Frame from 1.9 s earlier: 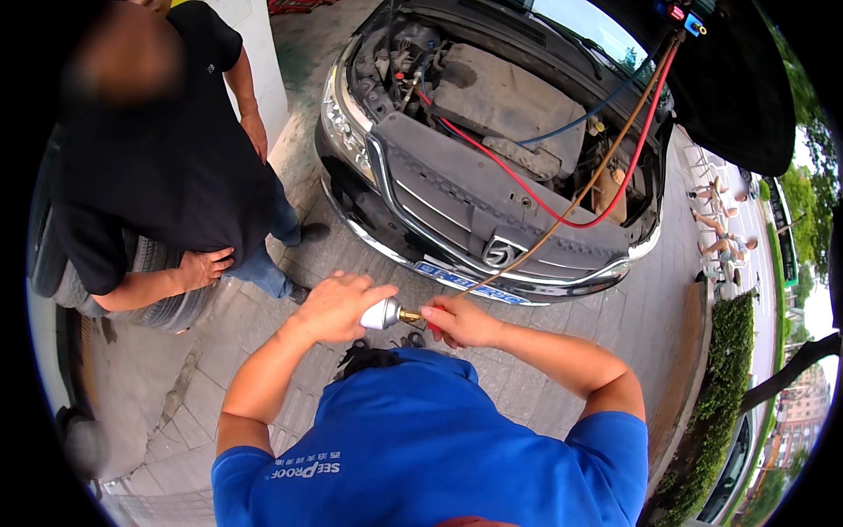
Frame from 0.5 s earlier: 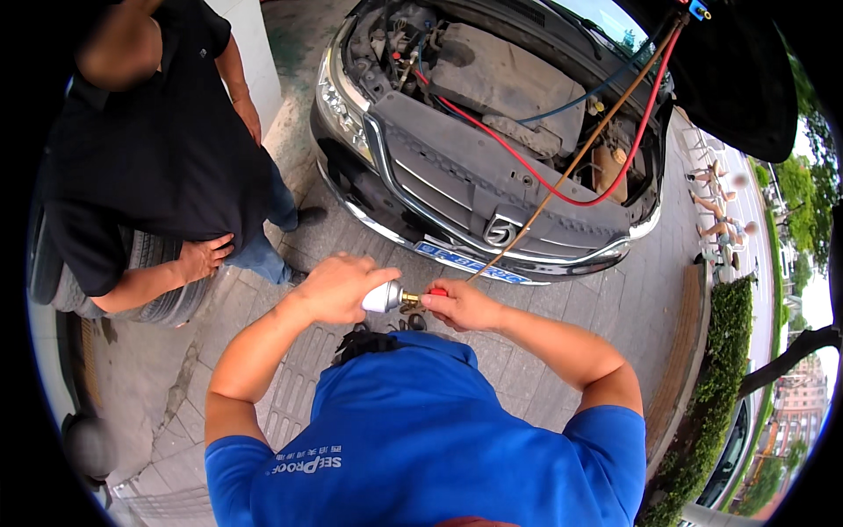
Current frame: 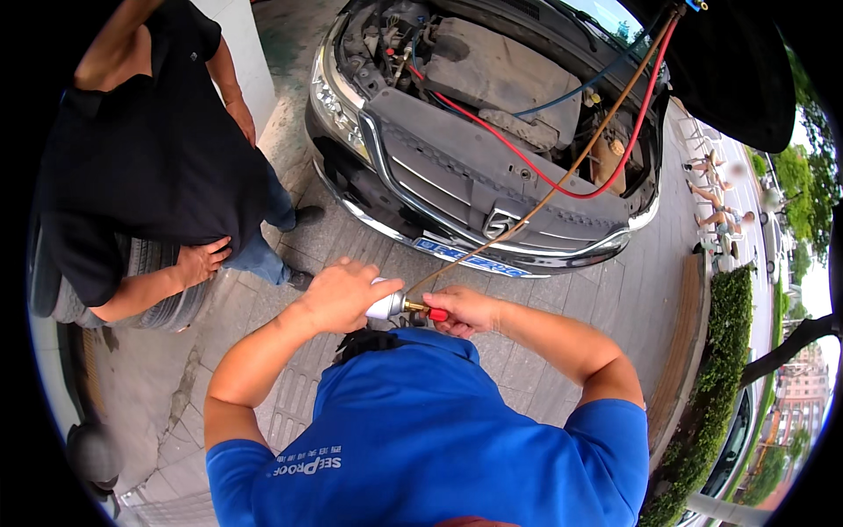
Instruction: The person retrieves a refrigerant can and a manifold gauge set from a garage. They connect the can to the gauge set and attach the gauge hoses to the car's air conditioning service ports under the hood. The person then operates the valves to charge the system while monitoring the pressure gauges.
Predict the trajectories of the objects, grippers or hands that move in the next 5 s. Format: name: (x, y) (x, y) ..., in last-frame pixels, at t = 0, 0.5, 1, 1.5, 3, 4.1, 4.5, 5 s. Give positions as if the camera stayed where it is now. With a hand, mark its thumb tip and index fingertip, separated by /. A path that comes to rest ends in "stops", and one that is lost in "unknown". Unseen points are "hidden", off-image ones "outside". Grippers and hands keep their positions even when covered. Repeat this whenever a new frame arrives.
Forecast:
white R-134a refrigerant can: (379, 304) (376, 300) (372, 306) (388, 296) (368, 255) (329, 159) (392, 74) (436, 42)
brass can tap with red knob: (427, 311) (423, 302) (416, 304) (436, 292) (425, 261) (421, 191) (465, 111) (494, 86)
yellow charging hose: (545, 199) (536, 203) (525, 199) (553, 197) (515, 223) (521, 194) (551, 118) (564, 105)
left hand: (362, 310)/(397, 280) (367, 318)/(397, 283) (362, 318)/(391, 283) (375, 312)/(393, 282) (363, 279)/(348, 232) (337, 183)/(377, 161) (405, 87)/(423, 85) (447, 49)/(461, 58)
right hand: (421, 298)/(425, 310) (418, 310)/(428, 298) (418, 313)/(423, 292) (434, 282)/(437, 289) (418, 273)/(425, 266) (439, 198)/(424, 178) (472, 125)/(460, 104) (492, 101)/(498, 80)

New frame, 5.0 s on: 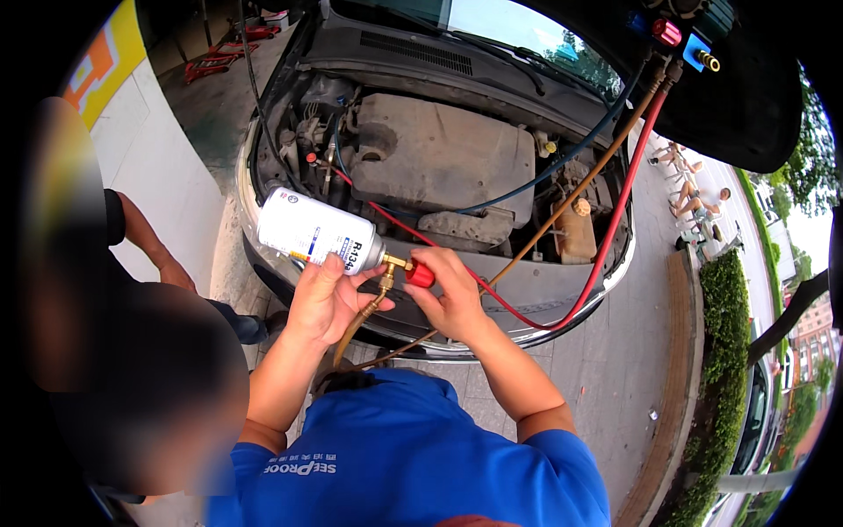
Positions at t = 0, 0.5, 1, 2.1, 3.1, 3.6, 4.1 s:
white R-134a refrigerant can: (319, 233) (330, 188) (327, 181) (303, 174) (347, 171) (347, 171) (338, 166)
brass can tap with red knob: (408, 269) (403, 240) (385, 244) (352, 234) (399, 232) (397, 238) (409, 231)
yellow charging hose: (503, 273) (475, 246) (450, 228) (413, 281) (467, 324) (472, 327) (425, 327)
left hand: (332, 255)/(360, 234) (341, 215)/(372, 200) (332, 206)/(368, 196) (292, 190)/(342, 207) (339, 185)/(378, 206) (339, 184)/(378, 206) (347, 204)/(384, 200)
right hand: (412, 282)/(415, 246) (419, 248)/(411, 227) (399, 256)/(395, 231) (334, 258)/(357, 218) (394, 254)/(418, 226) (401, 249)/(412, 231) (490, 208)/(518, 186)

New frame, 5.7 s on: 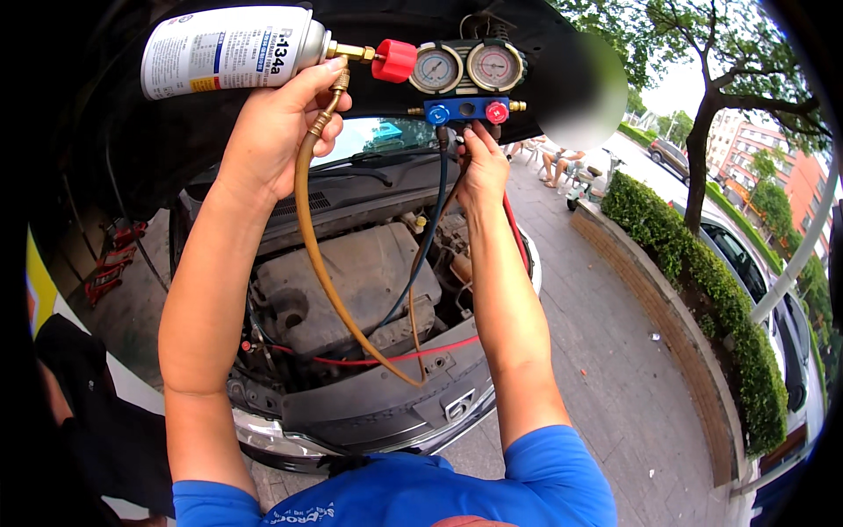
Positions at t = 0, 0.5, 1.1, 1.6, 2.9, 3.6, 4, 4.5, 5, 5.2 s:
white R-134a refrigerant can: (233, 53) (253, 173) (224, 200) (223, 204) (334, 152) (335, 148) stops
brass can tap with red knob: (378, 58) (358, 177) (325, 193) (322, 199) (414, 119) (416, 114) (423, 113) stops
yellow charging hose: (393, 368) (377, 394) (367, 400) (363, 401) (462, 366) (414, 370) (437, 377) (425, 377) (430, 374) (434, 374)
left hand: (337, 60)/(342, 78) (331, 184)/(335, 196) (297, 206)/(304, 217) (294, 214)/(301, 220) (393, 132)/(414, 120) (396, 126)/(418, 110) (401, 124)/(423, 110) stops
right hand: (467, 129)/(473, 119) (471, 130)/(473, 120) (472, 131)/(476, 120) (476, 130)/(481, 121) (478, 137)/(478, 132) (482, 135)/(479, 140) (486, 134)/(482, 135) stops

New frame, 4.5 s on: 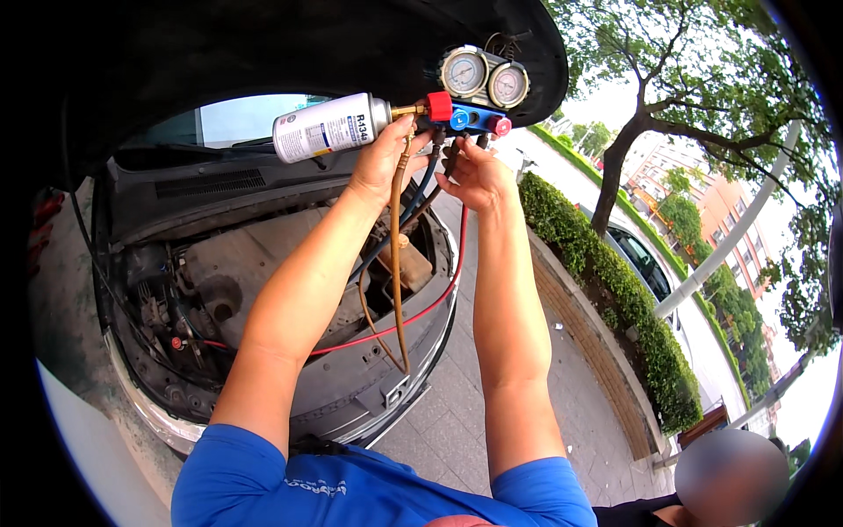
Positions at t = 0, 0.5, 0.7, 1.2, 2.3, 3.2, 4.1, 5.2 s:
white R-134a refrigerant can: (329, 128) (326, 128) (329, 127) (329, 128) (220, 41) (381, 51) outside (343, 132)
brass can tap with red knob: (427, 108) (423, 107) (425, 106) (420, 105) (357, 58) (425, 137) (351, 33) (410, 180)
yellow charging hose: (404, 369) (407, 365) (411, 364) (400, 371) (409, 359) (399, 369) (422, 373) (369, 401)
left hand: (406, 117)/(422, 110) (403, 116)/(420, 107) (405, 116)/(421, 107) (403, 113)/(421, 107) (337, 73)/(342, 55) (431, 125)/(428, 121) outside/(357, 0) (392, 152)/(405, 166)
right hand: (466, 139)/(459, 140) (466, 139)/(457, 136) (466, 140)/(460, 134) (467, 156)/(465, 158) (423, 118)/(442, 108) stops

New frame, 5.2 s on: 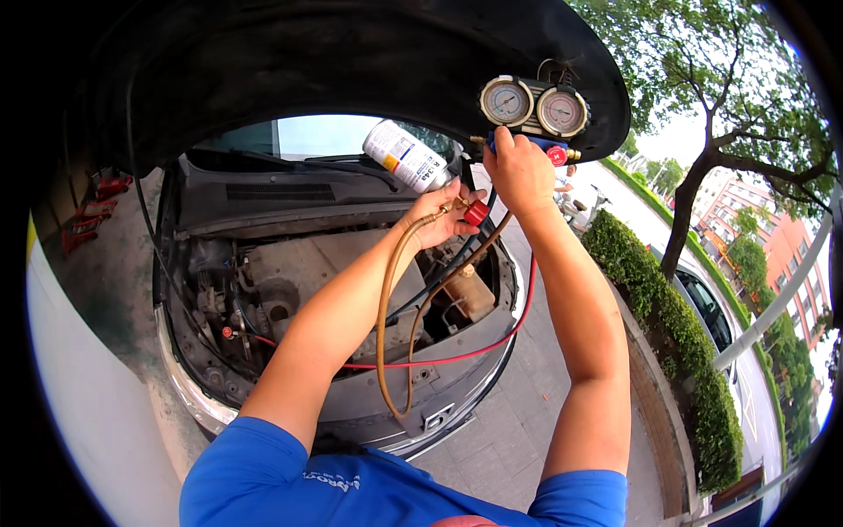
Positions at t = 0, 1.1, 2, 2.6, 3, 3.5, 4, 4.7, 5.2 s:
white R-134a refrigerant can: (406, 157) (430, 177) (428, 149) (417, 129) (414, 147) (427, 146) (475, 154) (626, 314) hidden
brass can tap with red knob: (470, 208) (489, 227) (486, 211) (473, 195) (476, 199) (479, 204) (497, 204) (543, 312) (572, 321)
yellow charging hose: (399, 418) (409, 414) (396, 409) (394, 396) (401, 403) (393, 401) (392, 397) (393, 435) (385, 395)
left hand: (453, 180)/(465, 194) (487, 210)/(489, 213) (483, 187)/(493, 190) (474, 170)/(485, 176) (471, 178)/(475, 180) (485, 180)/(486, 185) (509, 188)/(511, 190) (277, 311)/(280, 309) (234, 304)/(237, 310)
right hand: (490, 149)/(504, 141) (500, 144)/(506, 142) (493, 149)/(506, 138) (489, 147)/(494, 129) (478, 183)/(481, 160) (492, 215)/(494, 207) (486, 215)/(506, 192) (558, 299)/(555, 288) (585, 317)/(586, 298)

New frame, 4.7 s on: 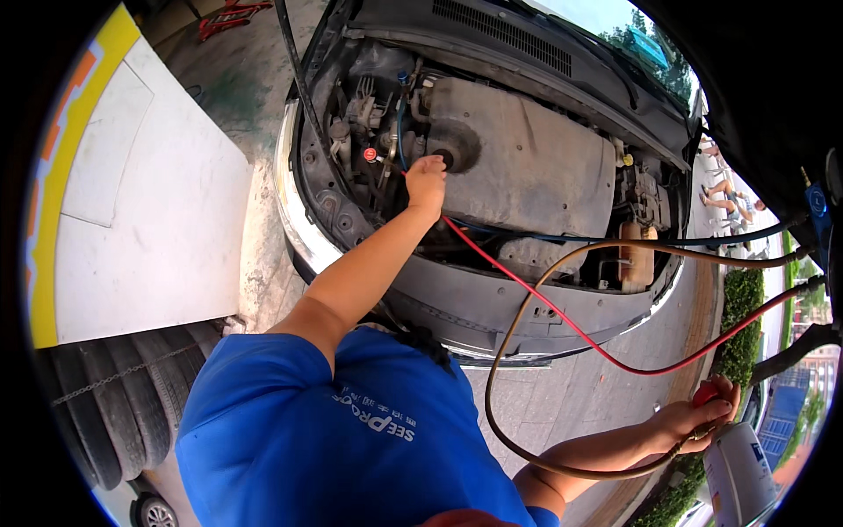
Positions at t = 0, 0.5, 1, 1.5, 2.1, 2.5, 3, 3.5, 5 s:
white R-134a refrigerant can: (740, 477) hidden hidden hidden hidden hidden (725, 466) outside (671, 360)
brass can tap with red knob: (709, 397) (714, 424) (724, 383) (723, 378) (724, 372) (719, 377) (716, 404) (693, 447) hidden
yellow charging hose: (491, 389) (511, 333) (521, 311) (522, 307) (520, 315) (522, 315) (518, 340) (543, 359) (506, 460)
left hand: (439, 159)/(444, 158) (386, 123)/(387, 130) (392, 126)/(385, 137) (400, 128)/(387, 131) (399, 132)/(386, 130) (372, 123)/(374, 133) (416, 82)/(465, 72) (523, 123)/(550, 152) (604, 414)/(675, 337)
right hand: (729, 406)/(733, 382) (724, 439)/(737, 415) (740, 405)/(746, 385) (741, 397)/(743, 379) (742, 393)/(741, 373) (729, 409)/(739, 378) (725, 429)/(741, 396) (688, 481)/(722, 448) (673, 373)/(697, 362)

